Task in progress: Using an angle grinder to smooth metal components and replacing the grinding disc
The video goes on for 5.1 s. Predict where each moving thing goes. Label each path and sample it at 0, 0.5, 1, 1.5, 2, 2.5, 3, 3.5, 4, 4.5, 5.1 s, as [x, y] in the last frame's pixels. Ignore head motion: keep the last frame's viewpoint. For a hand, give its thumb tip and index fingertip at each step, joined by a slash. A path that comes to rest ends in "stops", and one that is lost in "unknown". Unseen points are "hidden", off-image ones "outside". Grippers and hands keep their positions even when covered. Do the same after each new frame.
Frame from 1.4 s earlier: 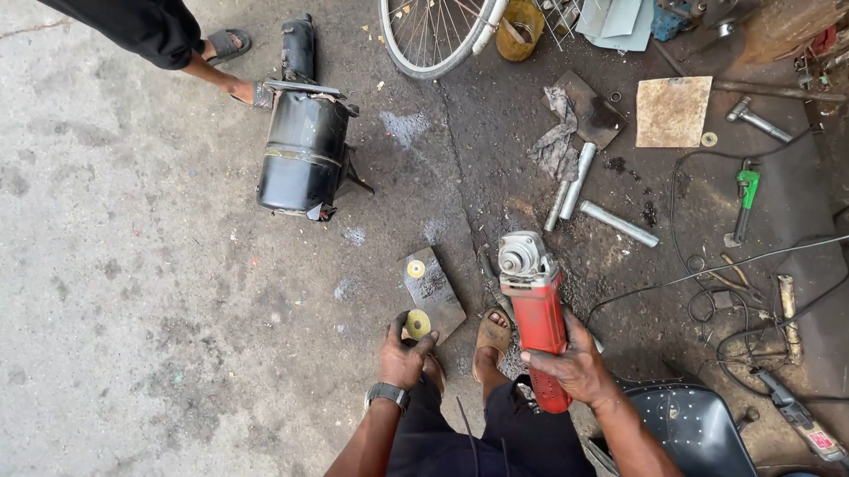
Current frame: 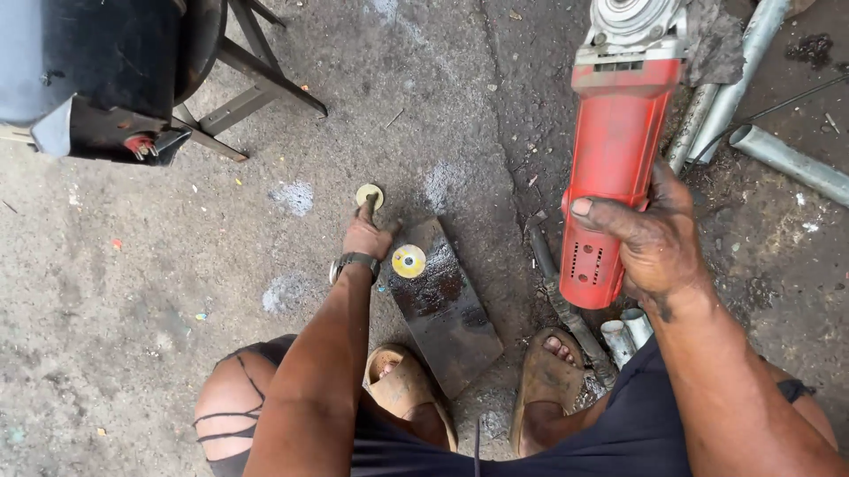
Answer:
red angle grinder: [616, 146] [586, 131] [544, 153] [503, 211] [498, 214] [488, 219] [480, 228] [481, 229] [485, 231] [479, 231] [486, 227]
larger bright yellow grinding disc: [409, 261] [413, 257] [423, 208] [353, 100] [363, 100] [356, 120] [371, 125] [368, 130] [376, 135] [401, 134] [427, 138]
left hand: [403, 221]/[373, 193] [417, 264]/[400, 237] [421, 222]/[408, 223] [365, 125]/[349, 133] [380, 126]/[368, 129] [395, 144]/[392, 143] [416, 161]/[415, 160] [416, 172]/[413, 158] [442, 163]/[399, 107] [450, 175]/[386, 105] [482, 189]/[444, 158]
right hand: [577, 205]/[601, 154] [546, 187]/[571, 147] [518, 194]/[536, 164] [497, 244]/[503, 216] [488, 244]/[493, 219] [481, 250]/[484, 226] [488, 263]/[476, 249] [489, 263]/[479, 253] [496, 267]/[486, 252] [499, 267]/[485, 252] [538, 185]/[534, 154]

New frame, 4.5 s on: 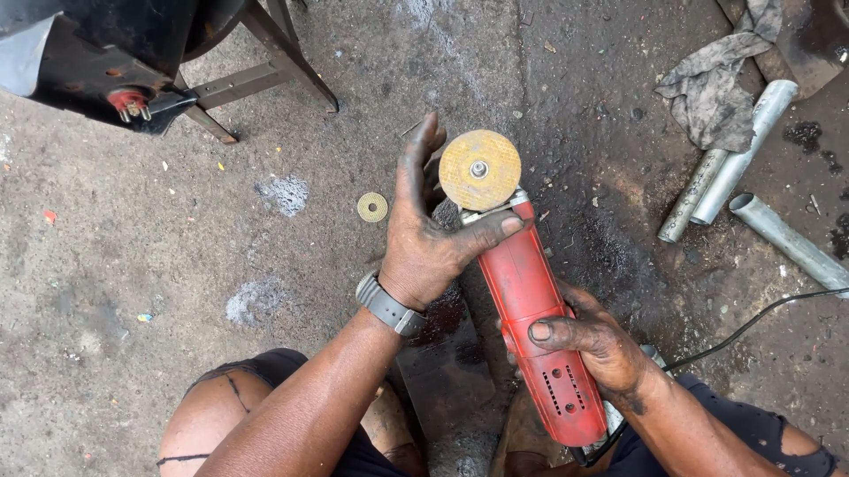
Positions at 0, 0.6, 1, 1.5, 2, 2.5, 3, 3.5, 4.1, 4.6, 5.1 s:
red angle grinder: [524, 288] [517, 279] [527, 318] [534, 325] [535, 328] [534, 329] [529, 327] [530, 327] [528, 326] [519, 317] [517, 314]
larger bright yellow grinding disc: [479, 170] [487, 175] [522, 215] [532, 224] [543, 229] [547, 232] [535, 229] [539, 231] [539, 236] [539, 233] [558, 240]
silver lock nut: hidden [579, 231] [583, 209] [551, 224] [559, 230] [564, 235] [554, 233] [558, 237] [561, 241] [557, 236] hidden
left hand: [510, 223]/[439, 130] [526, 239]/[473, 194] [555, 276]/[498, 228] [561, 286]/[512, 236] [561, 291]/[515, 239] [559, 293]/[513, 236] [563, 290]/[514, 236] [560, 291]/[513, 238] [570, 300]/[523, 243] [551, 295]/[508, 236] [562, 289]/[518, 228]
right hand: [538, 331]/[512, 306] [576, 241]/[575, 207] [590, 210]/[588, 196] [548, 232]/[549, 230] [551, 238]/[562, 210] [576, 237]/[579, 194] [572, 225]/[601, 197] [566, 236]/[585, 189] [579, 220]/[597, 201] [541, 248]/[556, 225] [566, 234]/[585, 239]

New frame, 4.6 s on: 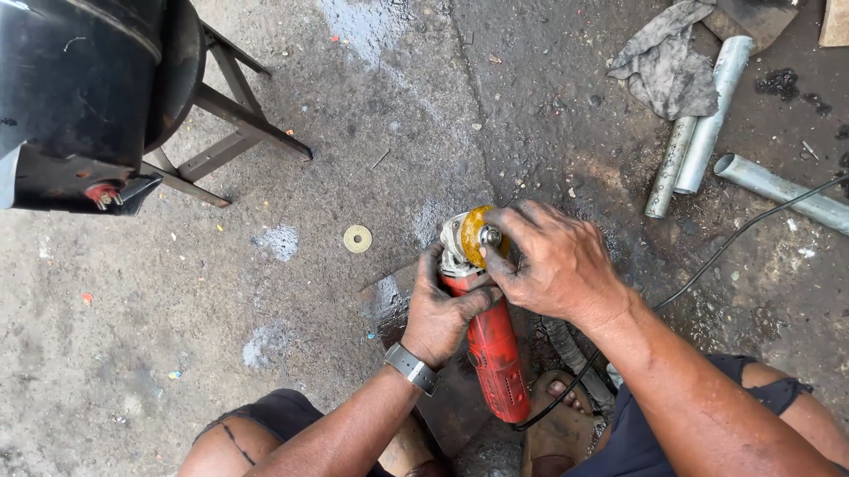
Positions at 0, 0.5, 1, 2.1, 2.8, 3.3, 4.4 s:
red angle grinder: [487, 318] [481, 315] [469, 306] [448, 291] [515, 188] [542, 151] [516, 224]
larger bright yellow grinding disc: [483, 236] [502, 239] [502, 232] [502, 211] [525, 60] outside [456, 130]
silver lock nut: [490, 236] hidden hidden hidden [527, 58] outside [453, 134]
left hand: [511, 292]/[467, 244] [516, 285]/[471, 234] [498, 279]/[453, 222] [477, 275]/[440, 210] [484, 261]/[455, 209] [534, 316]/[503, 219] outside
right hand: [473, 249]/[491, 226] [499, 232]/[523, 234] [502, 219]/[524, 244] [482, 225]/[497, 192] [489, 221]/[492, 208] [527, 197]/[519, 174] [503, 288]/[530, 235]

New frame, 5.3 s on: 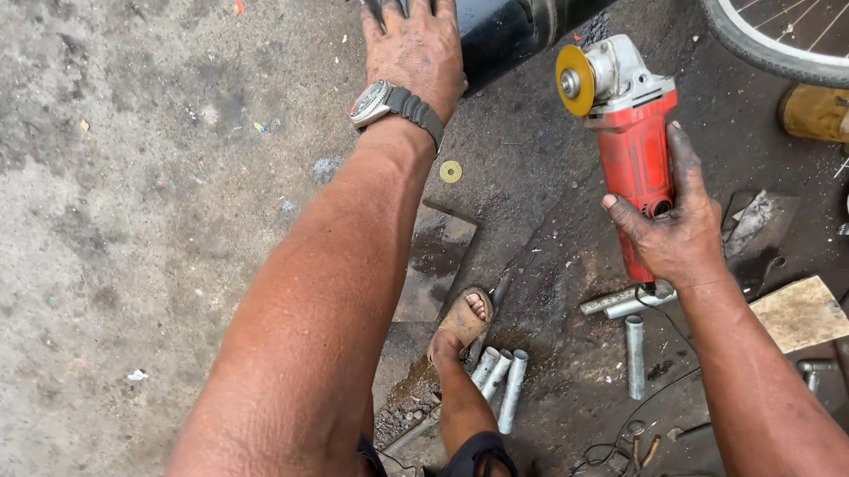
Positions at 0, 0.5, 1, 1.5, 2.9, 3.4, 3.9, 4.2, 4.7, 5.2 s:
red angle grinder: [633, 159] [627, 114] [633, 111] [638, 107] [627, 97] [626, 95] [617, 92] [622, 150] [640, 239] [645, 222]
larger bright yellow grinding disc: [574, 81] [558, 46] [560, 47] [563, 43] [557, 44] [555, 47] [547, 30] [574, 71] [621, 159] [611, 141]
silver lock nut: [569, 83] [553, 48] [555, 47] [557, 44] hidden hidden [539, 27] [568, 73] [616, 160] [605, 144]
right hand: [609, 204]/[677, 127] [609, 163]/[668, 79] [617, 156]/[672, 73] [621, 151]/[677, 68] [605, 139]/[669, 51] [606, 137]/[665, 50] [598, 142]/[658, 55] [595, 190]/[661, 125] [616, 272]/[672, 226] [618, 262]/[682, 209]

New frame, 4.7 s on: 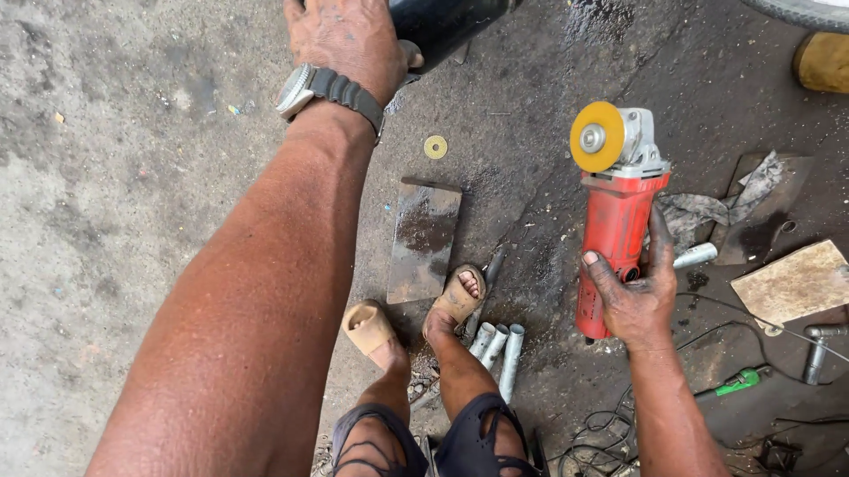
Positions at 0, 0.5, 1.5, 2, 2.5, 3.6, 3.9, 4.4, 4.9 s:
red angle grinder: [617, 223] [619, 206] [574, 95] [558, 74] [555, 70] [562, 63] [561, 70] [563, 74] [565, 83]
larger bright yellow grinding disc: [597, 136] [582, 119] [544, 13] outside outside outside outside outside [523, 9]
silver lock nut: [592, 138] [576, 122] [537, 16] outside outside outside outside outside [517, 12]
right hand: [591, 257]/[651, 207] [591, 248]/[658, 191] [550, 139]/[608, 88] [540, 118]/[591, 64] [538, 113]/[587, 57] [545, 104]/[596, 46] [545, 111]/[594, 52] [545, 117]/[595, 56] [546, 127]/[596, 67]

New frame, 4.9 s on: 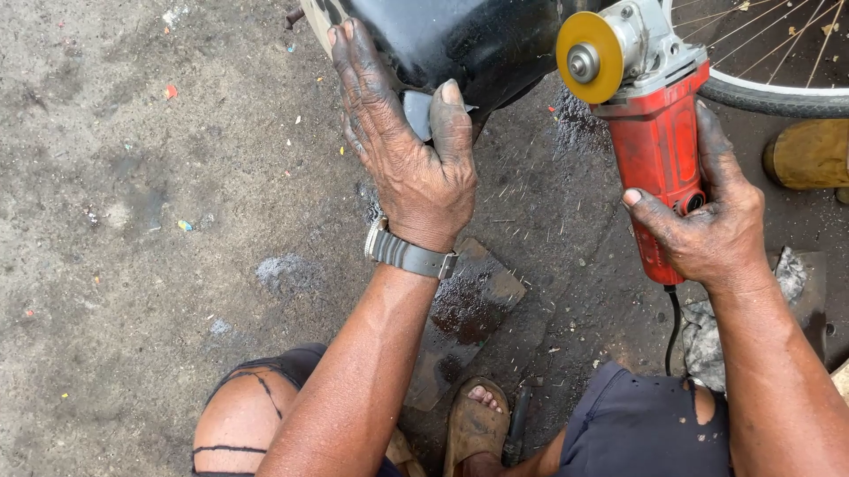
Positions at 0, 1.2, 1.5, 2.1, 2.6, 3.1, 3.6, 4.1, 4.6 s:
red angle grinder: [655, 136] [658, 118] [656, 142] [646, 161] [662, 109] [660, 120] [657, 123] stops
larger bright yellow grinding disc: [589, 57] [597, 32] [591, 61] [581, 87] [600, 29] [597, 37] stops
silver lock nut: [581, 62] [588, 32] [584, 66] [575, 91] [591, 26] [590, 36] stops
right hand: [632, 197]/[704, 109] [633, 179]/[712, 90] [632, 201]/[705, 115] [628, 213]/[694, 133] [633, 168]/[718, 78] [631, 177]/[715, 92] [628, 181]/[710, 95] stops

